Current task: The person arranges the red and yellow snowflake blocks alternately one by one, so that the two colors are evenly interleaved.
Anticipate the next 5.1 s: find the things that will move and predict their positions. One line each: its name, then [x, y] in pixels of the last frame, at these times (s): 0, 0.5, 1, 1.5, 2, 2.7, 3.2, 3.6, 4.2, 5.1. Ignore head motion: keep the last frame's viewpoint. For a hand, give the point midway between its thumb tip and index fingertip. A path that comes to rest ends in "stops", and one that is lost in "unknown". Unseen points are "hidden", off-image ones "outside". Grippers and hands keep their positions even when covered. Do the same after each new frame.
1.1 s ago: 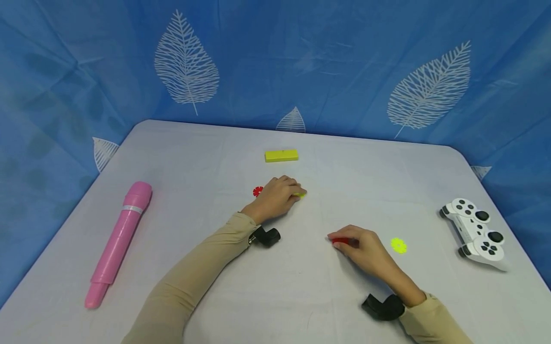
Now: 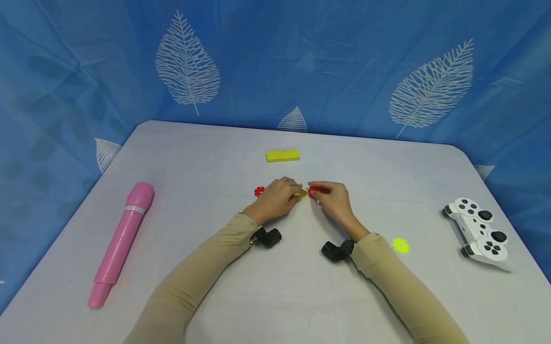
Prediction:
left hand: [305, 197] [304, 197] [304, 196] [304, 196] [304, 196] [312, 197] [322, 199] stops
right hand: [314, 188] [311, 190] [313, 194] [313, 192] [313, 191] [335, 203] [365, 228] [391, 235] [403, 241] [403, 245]

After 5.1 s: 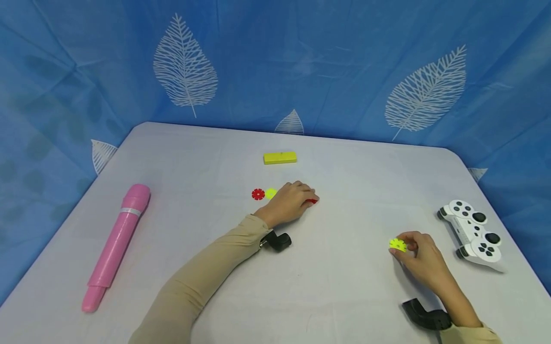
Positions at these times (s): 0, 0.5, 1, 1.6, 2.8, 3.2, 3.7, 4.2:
yellow snowflake block: [398, 245] [398, 243] [395, 246] [379, 248] [330, 200] [325, 193] stops
right hand: [400, 247] [393, 243] [391, 245] [381, 247] [330, 199] [325, 192] [325, 196] [326, 197]

